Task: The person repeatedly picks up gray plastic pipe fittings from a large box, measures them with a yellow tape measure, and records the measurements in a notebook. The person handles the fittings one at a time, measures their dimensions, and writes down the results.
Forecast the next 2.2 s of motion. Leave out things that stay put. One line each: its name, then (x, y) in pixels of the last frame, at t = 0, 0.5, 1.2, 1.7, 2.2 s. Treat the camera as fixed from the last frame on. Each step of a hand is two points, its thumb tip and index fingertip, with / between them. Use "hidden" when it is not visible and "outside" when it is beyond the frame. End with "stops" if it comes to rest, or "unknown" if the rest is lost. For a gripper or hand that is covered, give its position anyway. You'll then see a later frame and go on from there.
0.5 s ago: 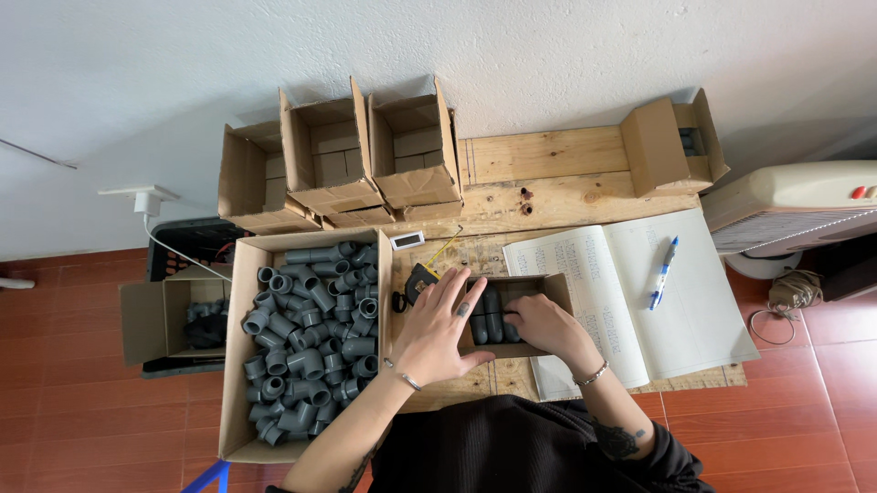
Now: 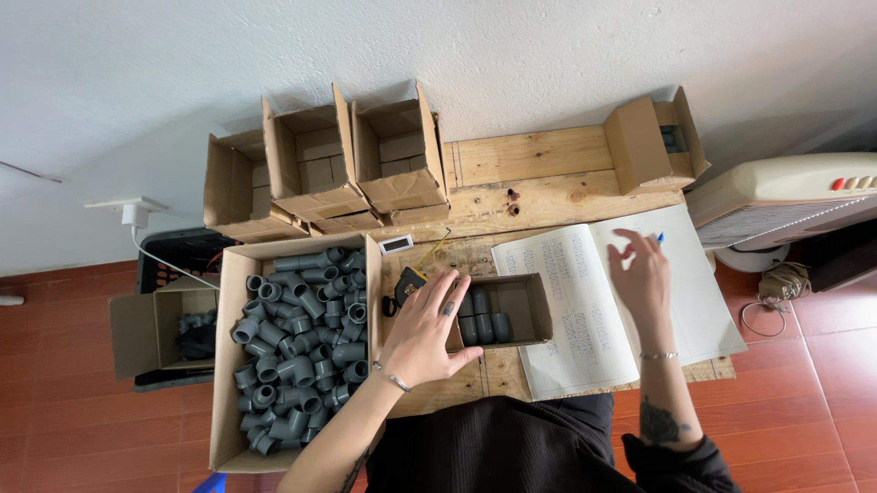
blue and white ballpoint pen: (650, 270) (666, 262) (692, 260) (690, 258) (671, 269)
right hand: (614, 246)/(615, 232) (672, 249)/(663, 239) (666, 246)/(663, 244) (663, 248)/(658, 251) (666, 251)/(667, 241)

